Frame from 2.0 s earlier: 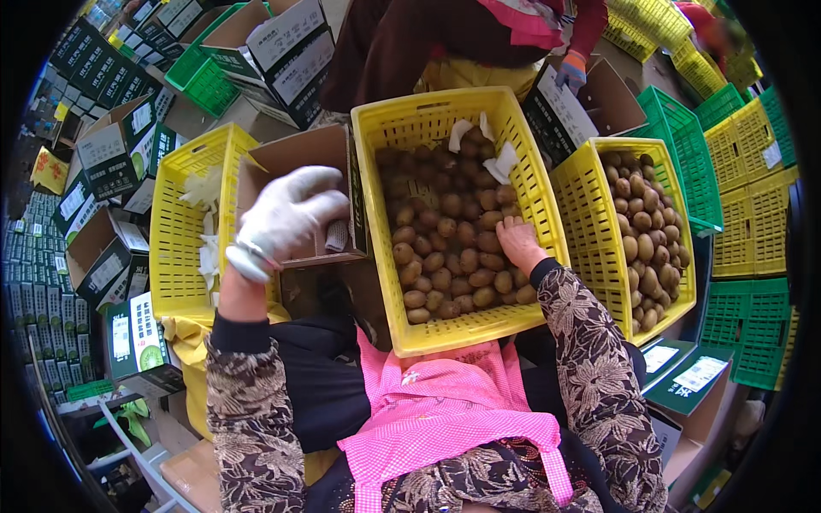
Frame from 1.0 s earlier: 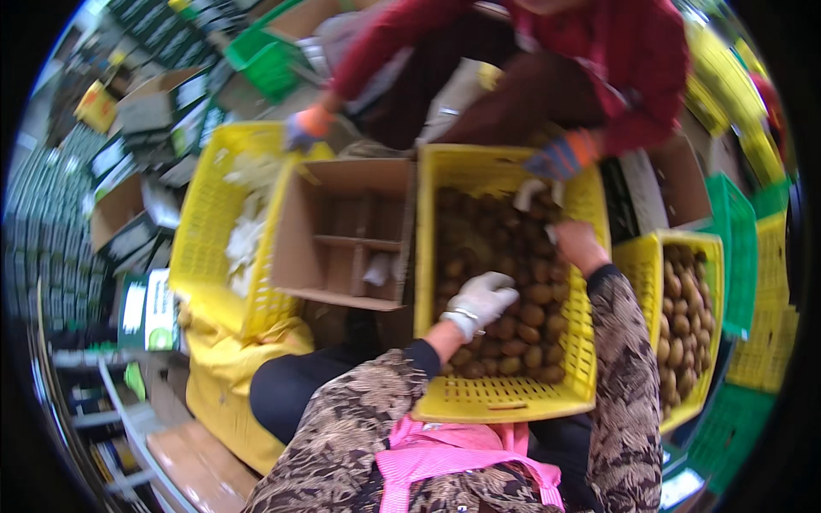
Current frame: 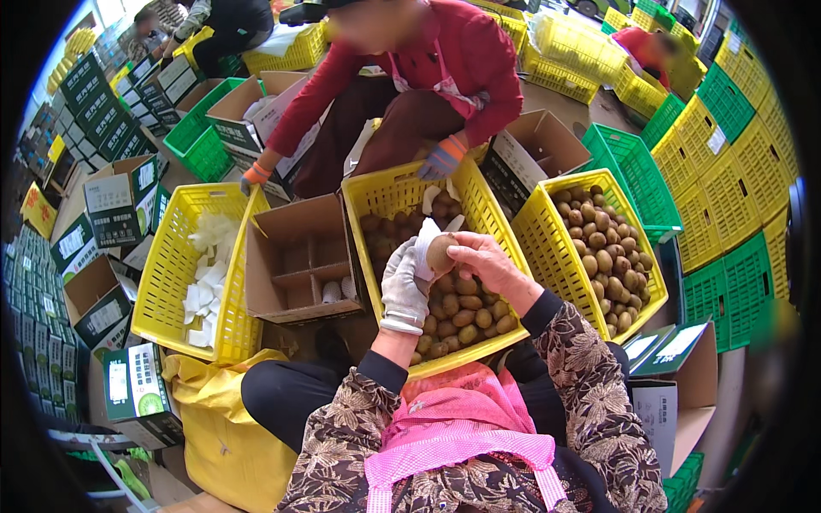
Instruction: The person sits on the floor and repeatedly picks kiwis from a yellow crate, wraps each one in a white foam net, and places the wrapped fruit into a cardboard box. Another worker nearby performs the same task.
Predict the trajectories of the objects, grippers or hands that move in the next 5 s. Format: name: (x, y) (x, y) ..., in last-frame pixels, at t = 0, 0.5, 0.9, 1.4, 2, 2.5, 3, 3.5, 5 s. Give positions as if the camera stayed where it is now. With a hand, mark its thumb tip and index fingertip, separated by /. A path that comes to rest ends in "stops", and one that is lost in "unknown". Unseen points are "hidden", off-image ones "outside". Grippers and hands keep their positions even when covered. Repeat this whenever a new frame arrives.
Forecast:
white foam net: (426, 248) (438, 247) (447, 257) (450, 263) (463, 267) (460, 299) (484, 315) (491, 332) (371, 261)
brown kiwi: (441, 253) (444, 262) (457, 272) (462, 275) (472, 275) (488, 301) (503, 316) (508, 328) (369, 263)
left hand: (410, 248)/(415, 237) (442, 269)/(432, 244) (455, 280)/(445, 251) (465, 283)/(446, 256) (461, 277)/(460, 258) (466, 304)/(478, 283) (485, 332)/(486, 314) (505, 332)/(507, 326) (383, 233)/(381, 241)
right hand: (448, 250)/(437, 245) (461, 246)/(457, 232) (470, 250)/(471, 239) (481, 254)/(483, 248) (474, 289)/(469, 262) (502, 309)/(479, 281) (512, 330)/(503, 300) (506, 330)/(497, 317) (532, 320)/(533, 301)

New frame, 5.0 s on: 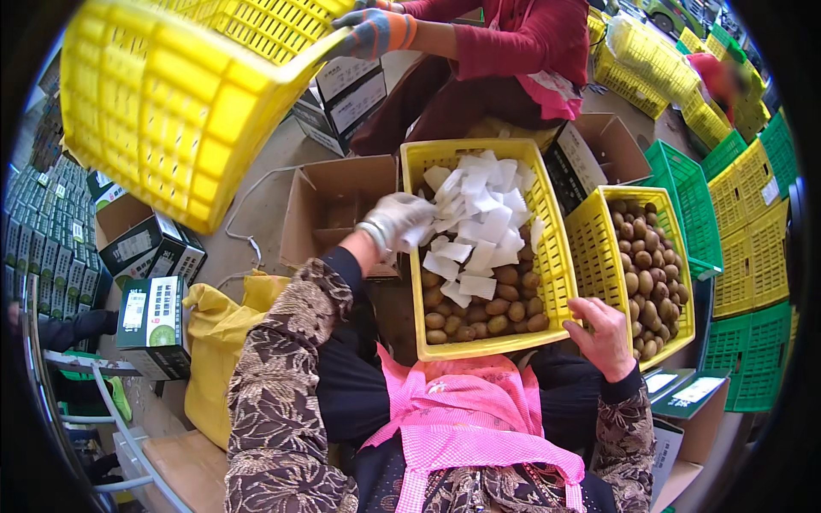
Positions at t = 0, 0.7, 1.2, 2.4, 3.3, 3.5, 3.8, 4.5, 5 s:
white foam net: (414, 231) (380, 267) hidden hidden hidden hidden hidden hidden hidden
white foam net: hidden hidden hidden (532, 232) (550, 233) (560, 230) (578, 231) (527, 248) (534, 274)
brown kiwi: hidden hidden hidden hidden hidden hidden hidden (523, 270) (550, 278)
left hand: (434, 204)/(430, 211) (381, 276)/(381, 267) (392, 266)/(386, 270) (529, 247)/(530, 243) (548, 239)/(546, 227) (539, 238)/(543, 234) (513, 313)/(516, 304) (507, 258)/(532, 258) (524, 277)/(545, 261)
right hand: (568, 324)/(573, 304) (534, 330)/(529, 300) (523, 311)/(521, 278) (545, 227)/(553, 208) (556, 238)/(557, 236) (572, 235)/(570, 230) (589, 233)/(583, 226) (522, 292)/(529, 255) (561, 285)/(536, 261)

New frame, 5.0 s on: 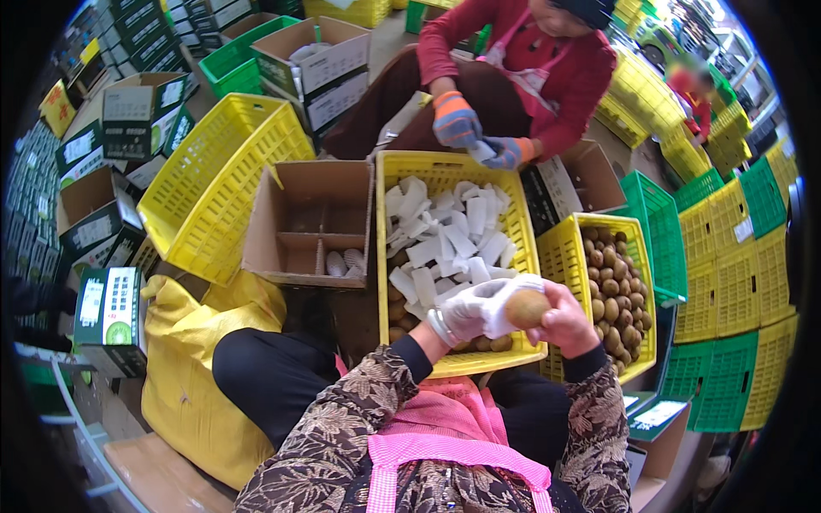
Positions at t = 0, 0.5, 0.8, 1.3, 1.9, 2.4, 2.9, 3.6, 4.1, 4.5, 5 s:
white foam net: (512, 303) (527, 256) (432, 191) hidden hidden hidden hidden hidden hidden hidden hidden
brown kiwi: (527, 308) (527, 258) (432, 193) hidden hidden hidden hidden hidden hidden hidden hidden
white foam net: hidden hidden hidden hidden hidden hidden (482, 265) (514, 274) (511, 279) (517, 280) (493, 311)
left hand: (502, 305)/(522, 290) (496, 257)/(503, 256) (446, 206)/(435, 184) (345, 290)/(339, 282) (332, 290)/(336, 288) (343, 287)/(345, 287) (370, 221)/(365, 206) (499, 295)/(500, 288) (498, 294)/(504, 287) (453, 302)/(450, 285) (309, 300)/(305, 294)
right hand: (539, 318)/(514, 289) (521, 269)/(538, 235) (500, 286)/(514, 234) (496, 294)/(494, 275) (500, 295)/(498, 278) (504, 297)/(504, 281) (485, 278)/(490, 272) (529, 281)/(539, 263) (524, 295)/(528, 272) (524, 288)/(522, 278) (497, 334)/(491, 326)

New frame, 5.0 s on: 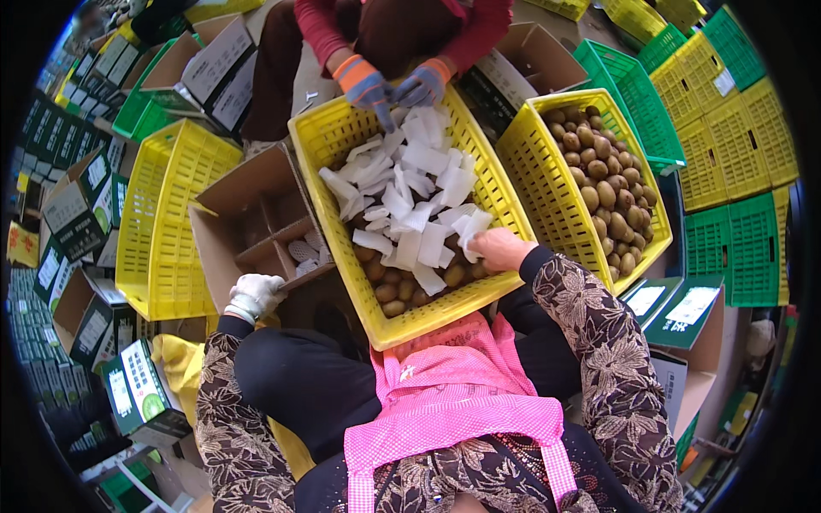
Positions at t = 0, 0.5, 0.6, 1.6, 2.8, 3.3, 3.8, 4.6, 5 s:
cardboard box with dividers: (260, 226) (256, 250) stops
white foam net: (472, 233) (467, 243) (469, 244) (441, 237) (423, 203) (295, 262) hidden hidden hidden
brown kiwi: hidden hidden hidden (444, 268) (427, 211) hidden hidden hidden hidden
white foam net: hidden hidden hidden hidden hidden hidden (429, 217) (427, 201) (468, 203)
left hand: (284, 297)/(279, 293) (272, 298)/(268, 280) (268, 285)/(265, 265) (442, 278)/(455, 250) (414, 193)/(433, 184) (295, 275)/(292, 265) (305, 280)/(304, 280) (441, 236)/(436, 204) (481, 237)/(471, 185)
right hand: (485, 256)/(476, 250) (487, 271)/(486, 268) (486, 272)/(484, 268) (458, 292)/(443, 246) (450, 228)/(435, 189) (464, 240)/(449, 206) (438, 234)/(433, 208) (449, 215)/(451, 199) (480, 229)/(479, 209)

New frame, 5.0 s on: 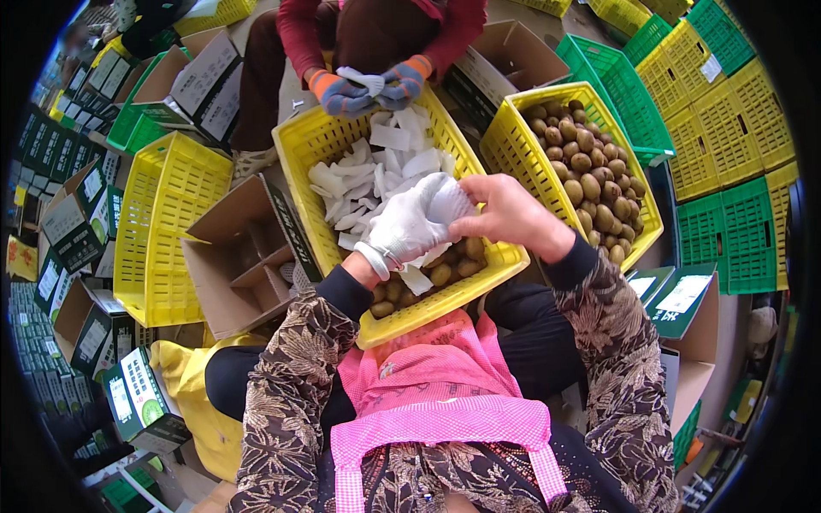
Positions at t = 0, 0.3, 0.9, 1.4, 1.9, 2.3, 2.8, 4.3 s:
white foam net: (448, 201) (497, 172) (505, 169) (487, 179) (467, 188) (448, 220) (430, 176) (310, 263)
brown kiwi: hidden hidden hidden hidden (474, 199) (459, 232) (419, 182) (308, 261)
left hand: (459, 233)/(448, 183) (464, 272)/(460, 251) (481, 269)/(463, 264) (474, 241)/(456, 223) (441, 213)/(417, 178) (423, 245)/(430, 210) (432, 225)/(428, 216) (304, 255)/(310, 262)
right hand: (456, 225)/(455, 205) (511, 164)/(506, 156) (518, 157)/(513, 152) (502, 182)/(497, 174) (463, 218)/(454, 194) (470, 246)/(436, 221) (447, 190)/(425, 154) (404, 268)/(401, 251)

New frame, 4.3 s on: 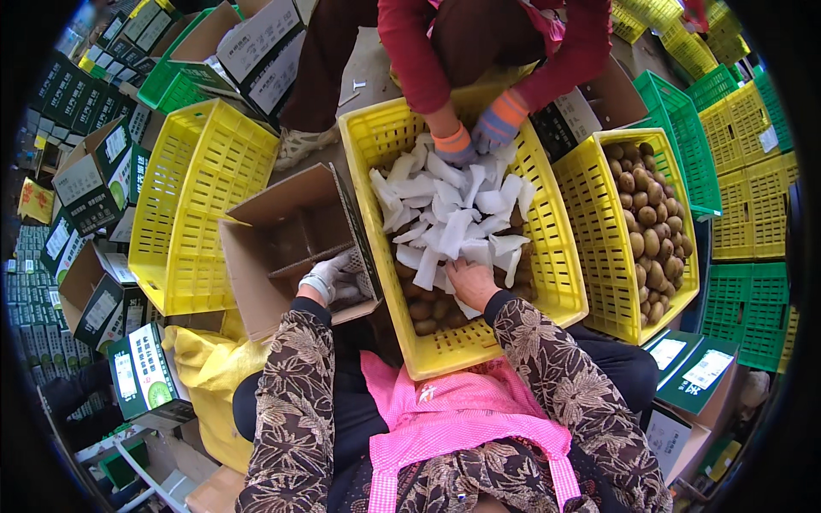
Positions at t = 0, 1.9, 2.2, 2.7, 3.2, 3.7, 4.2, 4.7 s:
white foam net: (452, 285) (600, 230) (591, 256) (558, 217) (534, 266) (560, 271) (500, 235) (350, 262)
brown kiwi: hidden hidden hidden (522, 251) (532, 286) (580, 288) (503, 241) (350, 262)
left hand: (349, 257)/(353, 263) (523, 296)/(522, 287) (582, 251)/(591, 260) (521, 274)/(520, 224) (506, 300)/(508, 222) (538, 288)/(533, 272) (502, 230)/(508, 217) (348, 273)/(334, 270)
right hand: (454, 288)/(455, 270) (614, 240)/(608, 225) (607, 259)/(600, 245) (567, 256)/(572, 226) (534, 313)/(534, 265) (583, 314)/(571, 254) (515, 273)/(519, 237) (528, 263)/(528, 230)

